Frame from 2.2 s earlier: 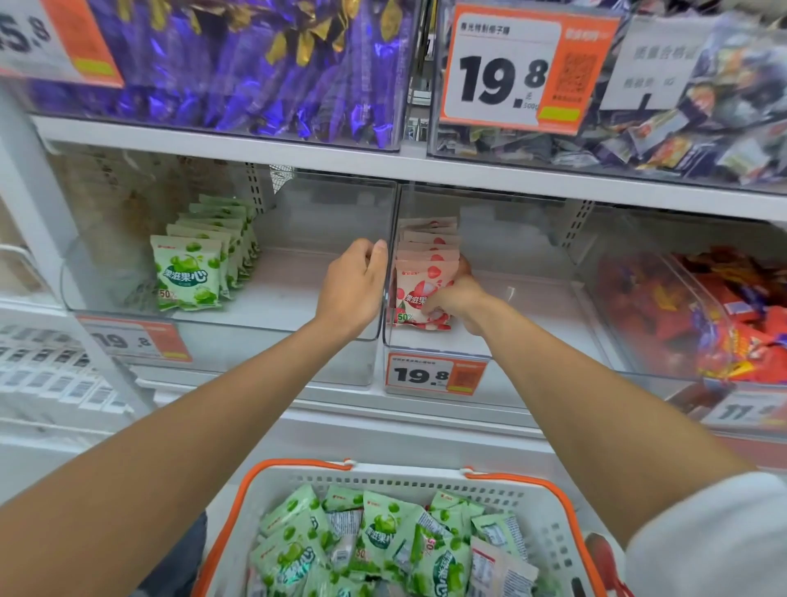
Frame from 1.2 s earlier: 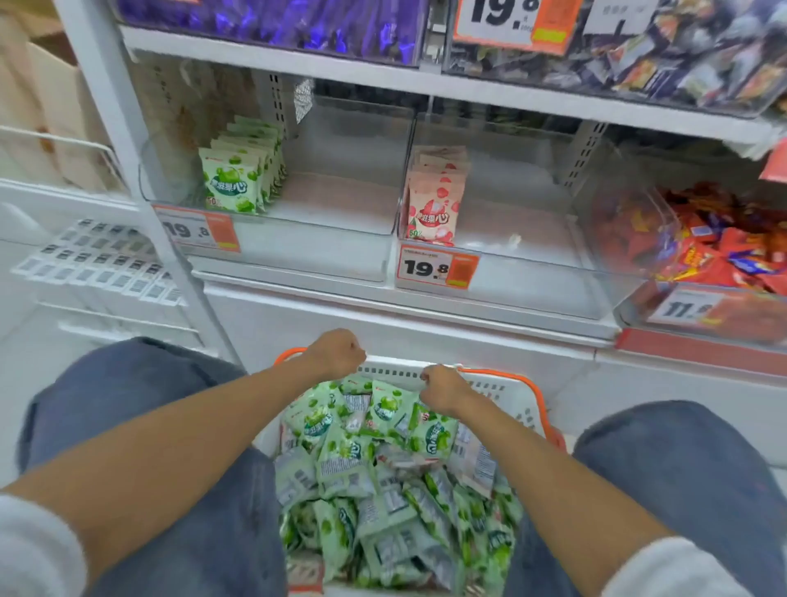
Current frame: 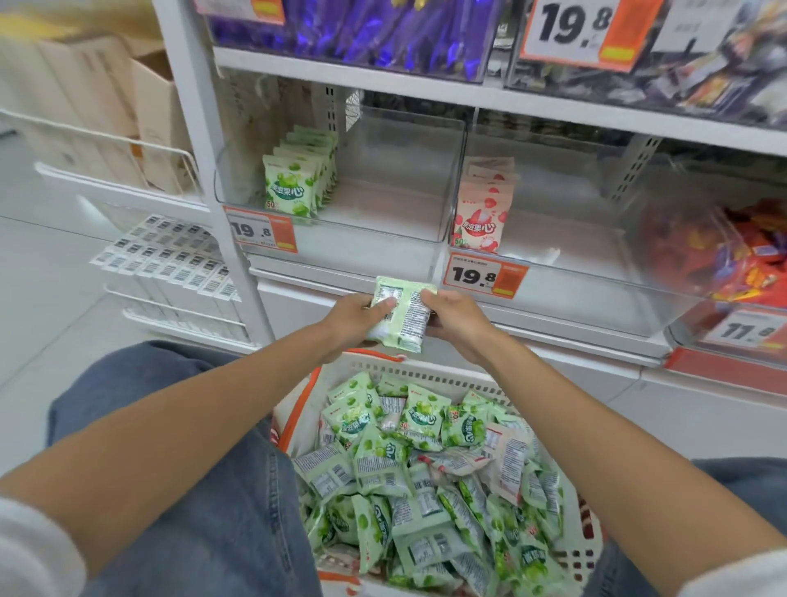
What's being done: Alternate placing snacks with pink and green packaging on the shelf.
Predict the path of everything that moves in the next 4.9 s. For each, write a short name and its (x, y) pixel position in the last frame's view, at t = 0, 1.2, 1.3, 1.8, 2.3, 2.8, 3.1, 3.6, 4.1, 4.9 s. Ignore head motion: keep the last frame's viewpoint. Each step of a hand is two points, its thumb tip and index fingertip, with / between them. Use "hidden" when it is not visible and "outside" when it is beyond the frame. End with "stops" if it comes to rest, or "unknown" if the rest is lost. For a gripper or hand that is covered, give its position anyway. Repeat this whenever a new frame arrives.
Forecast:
green snack packet: (401, 314) (308, 192) (296, 195) (289, 193) (291, 202) (291, 201) (293, 198) (289, 204) (285, 210) (285, 210)
green snack packet: (352, 389) (352, 389) (352, 389) (352, 389) (352, 389) (352, 389) (352, 389) (352, 389) (352, 389) (384, 388)
left hand: (397, 298)/(396, 315) (285, 181)/(279, 141) (288, 192)/(290, 172) (266, 189)/(267, 168) (272, 184)/(274, 180) (274, 186)/(274, 173) (275, 184)/(275, 171) (299, 190)/(305, 189) (330, 386)/(330, 391) (361, 386)/(363, 384)
right hand: (421, 297)/(410, 306) (309, 180)/(307, 157) (300, 190)/(298, 167) (306, 196)/(312, 188) (287, 215)/(303, 203) (292, 235)/(301, 221) (297, 232)/(307, 221) (357, 207)/(351, 204) (428, 427)/(420, 426) (389, 408)/(394, 367)

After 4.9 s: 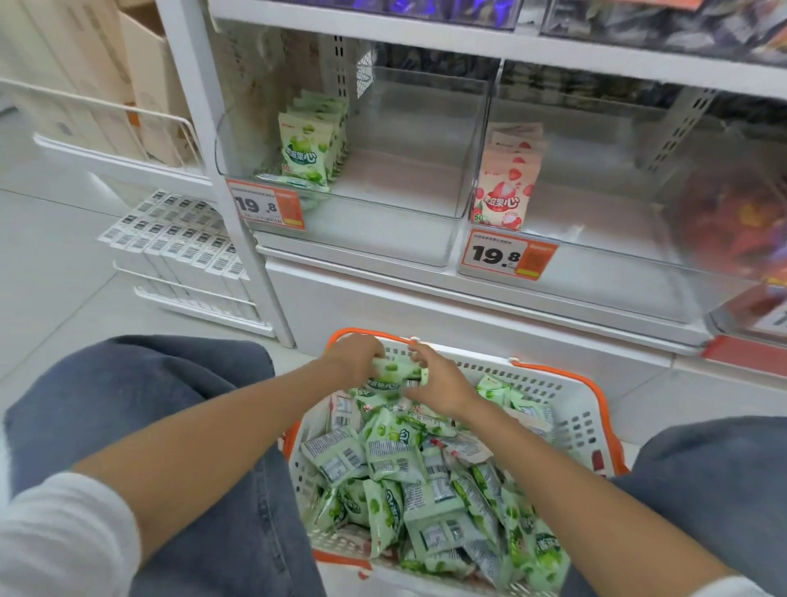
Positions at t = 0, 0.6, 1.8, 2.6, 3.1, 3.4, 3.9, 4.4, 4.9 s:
green snack packet: (293, 182) (293, 182) (282, 170) hidden hidden hidden hidden hidden hidden
green snack packet: (396, 370) (378, 132) (312, 178) (296, 177) (292, 174) (291, 171) (291, 169) (286, 163) (286, 163)
left hand: (373, 369)/(375, 367) (277, 157)/(294, 153) (267, 146)/(270, 134) (272, 132)/(276, 137) (267, 141)/(266, 140) (269, 145)/(274, 149) (273, 155)/(279, 164) (297, 162)/(301, 175) (348, 358)/(343, 372)
right hand: (402, 393)/(407, 351) (373, 142)/(393, 124) (309, 185)/(321, 174) (301, 196)/(316, 186) (300, 196)/(316, 188) (319, 192)/(330, 189) (316, 199)/(311, 183) (356, 173)/(352, 176) (449, 412)/(445, 393)

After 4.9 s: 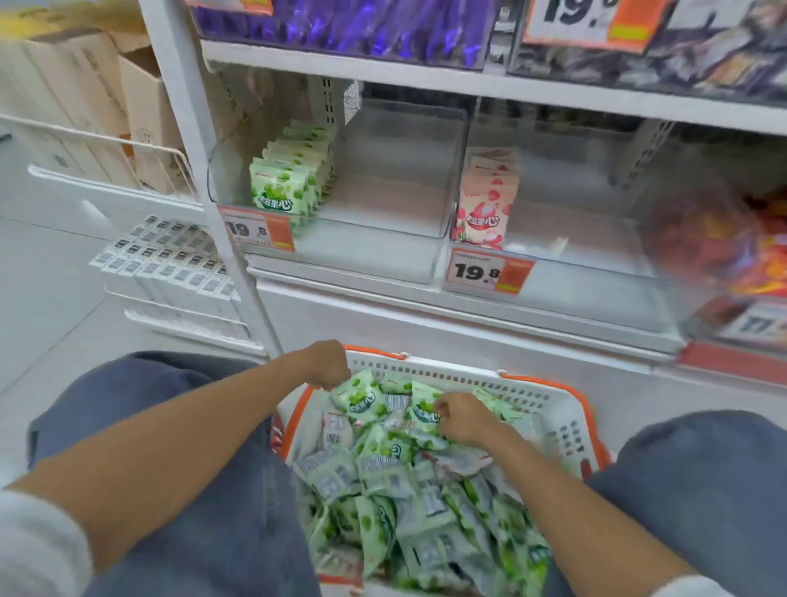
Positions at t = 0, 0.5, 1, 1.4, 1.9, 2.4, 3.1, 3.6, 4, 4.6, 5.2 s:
green snack packet: hidden (392, 363) (341, 247) (277, 153) (267, 201) (270, 191) stops
green snack packet: (359, 396) (359, 396) (359, 396) (359, 396) (359, 396) (359, 396) (359, 396) (360, 410) (360, 319) (287, 170) (262, 200)
left hand: (339, 375)/(334, 390) (382, 349)/(373, 367) (321, 241)/(328, 255) (219, 174)/(220, 198) (210, 202)/(220, 218) (244, 219)/(251, 239) (336, 387)/(337, 396) (331, 389)/(338, 396) (371, 357)/(361, 327) (274, 225)/(254, 192) (229, 225)/(224, 222)
right hand: (440, 426)/(435, 408) (400, 359)/(397, 367) (342, 268)/(353, 251) (296, 157)/(296, 152) (273, 198)/(287, 165) (313, 197)/(308, 194) (390, 413)/(397, 397) (362, 415)/(372, 412) (370, 324)/(370, 308) (310, 178)/(307, 169) (283, 209)/(284, 201)

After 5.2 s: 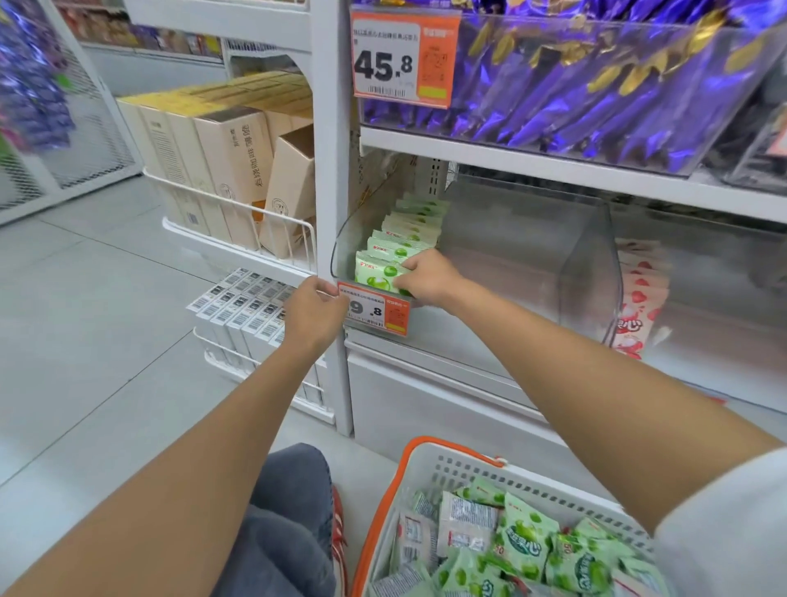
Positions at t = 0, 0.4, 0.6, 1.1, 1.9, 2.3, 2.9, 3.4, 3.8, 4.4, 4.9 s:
green snack packet: (523, 538) (523, 538) (523, 538) (523, 538) (494, 489) (452, 349) (391, 247) (388, 282) stops
left hand: (342, 299)/(337, 296) (354, 305)/(341, 301) (382, 322)/(375, 326) (445, 510)/(448, 518) (487, 532)/(479, 473) (424, 382)/(424, 341) (330, 275)/(336, 259) (375, 262)/(378, 259) (375, 267)/(373, 274) (394, 277)/(395, 279) (453, 490)/(454, 500)
right hand: (397, 286)/(403, 280) (398, 287)/(403, 284) (439, 283)/(429, 281) (547, 552)/(534, 540) (506, 488)/(510, 486) (466, 346)/(473, 347) (397, 235)/(400, 236) (405, 268)/(408, 269) (407, 273)/(414, 284) (442, 273)/(440, 287) (541, 564)/(534, 555)

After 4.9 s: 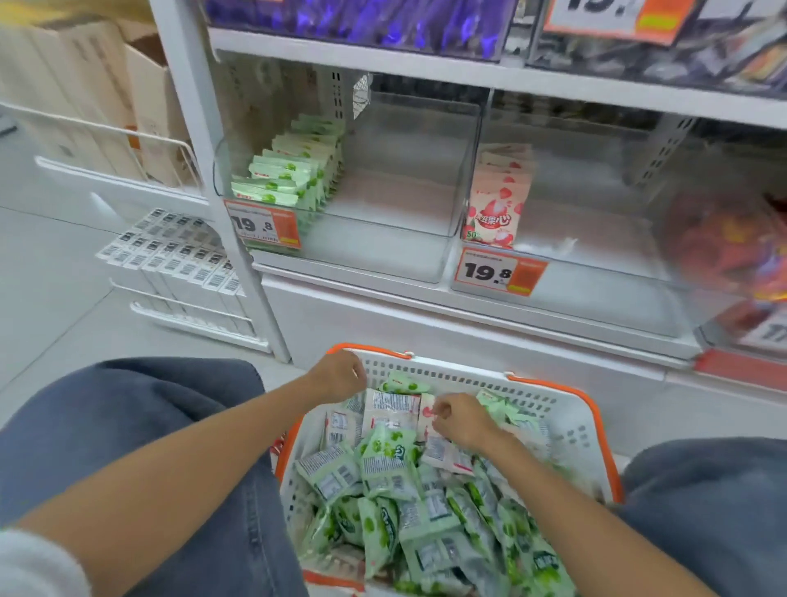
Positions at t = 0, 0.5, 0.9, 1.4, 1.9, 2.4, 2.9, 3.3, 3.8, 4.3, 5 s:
pink snack packet: (429, 416) (427, 414) (453, 323) (508, 204) (489, 229) (489, 220) (490, 222) (493, 222) stops
pink snack packet: (515, 459) (515, 459) (515, 459) (515, 459) (515, 459) (515, 459) (515, 459) (515, 459) (515, 459) (499, 457) (491, 374)
left hand: (360, 379)/(363, 387) (387, 405)/(390, 378) (448, 336)/(441, 326) (466, 167)/(460, 179) (468, 167)/(459, 185) (468, 166)/(461, 187) (467, 166)/(461, 186) (473, 173)/(466, 188) (410, 358)/(405, 369) (443, 425)/(449, 412) (485, 358)/(482, 364)
right hand: (436, 425)/(433, 420) (432, 400)/(426, 409) (465, 326)/(466, 307) (520, 202)/(530, 188) (485, 248)/(504, 228) (471, 243)/(489, 223) (472, 238)/(489, 224) (498, 225)/(517, 222) (498, 402)/(488, 392) (516, 437)/(516, 436) (507, 368)/(501, 365)

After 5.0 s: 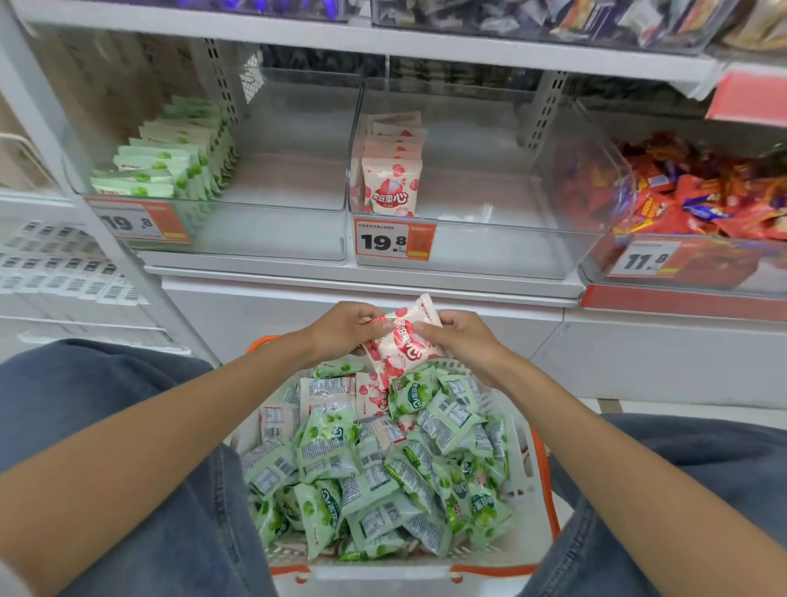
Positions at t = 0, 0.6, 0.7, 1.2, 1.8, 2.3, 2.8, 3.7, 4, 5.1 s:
pink snack packet: (403, 340) (400, 180) (385, 187) (382, 189) (372, 169) stops
pink snack packet: (327, 395) (327, 395) (327, 395) (327, 395) (327, 395) (327, 395) (361, 358) (412, 175) (395, 202) (389, 196)
left hand: (394, 325)/(393, 332) (336, 172)/(344, 179) (336, 170)/(344, 178) (333, 181)/(342, 181) (341, 244)/(347, 251) (310, 391)/(306, 393) (354, 341)/(352, 343) (351, 156)/(354, 158) (356, 163)/(356, 160) (321, 369)/(324, 378)
right hand: (414, 331)/(411, 330) (401, 182)/(409, 182) (393, 195)/(404, 194) (389, 213)/(398, 207) (419, 204)/(413, 201) (390, 390)/(391, 398) (349, 377)/(351, 356) (402, 190)/(418, 177) (390, 223)/(412, 201) (407, 391)/(397, 389)

